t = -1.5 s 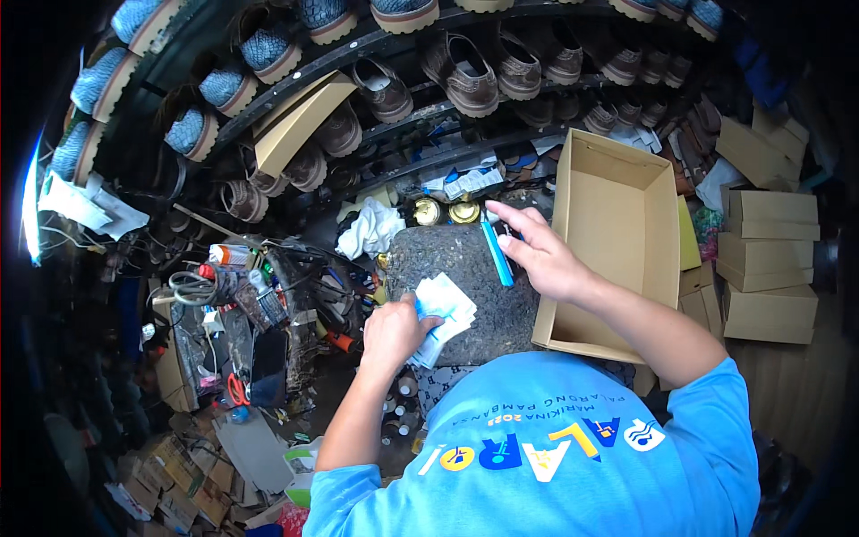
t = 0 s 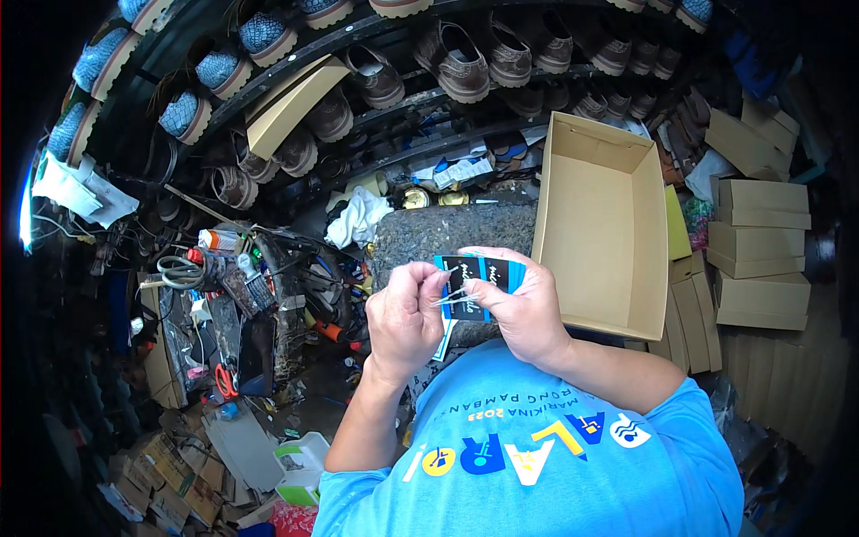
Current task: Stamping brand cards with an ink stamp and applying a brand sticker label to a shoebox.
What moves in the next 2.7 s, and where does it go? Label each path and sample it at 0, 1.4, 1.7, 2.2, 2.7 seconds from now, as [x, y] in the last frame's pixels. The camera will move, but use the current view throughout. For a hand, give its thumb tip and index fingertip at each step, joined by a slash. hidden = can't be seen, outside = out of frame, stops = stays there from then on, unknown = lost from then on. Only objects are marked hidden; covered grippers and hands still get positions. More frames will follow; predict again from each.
stack of black and blue brand cards: [479, 285] [479, 281] [483, 287] [483, 291] [501, 277]
thin rubber band: [451, 291] hidden hidden [439, 267] [374, 254]
left hand: [440, 273]/[434, 274] [429, 266]/[433, 265] [416, 282]/[425, 282] [444, 272]/[451, 268] [385, 261]/[396, 257]
right hand: [467, 282]/[462, 257] [468, 285]/[455, 252] [474, 294]/[458, 263] [470, 295]/[451, 264] [490, 283]/[470, 248]

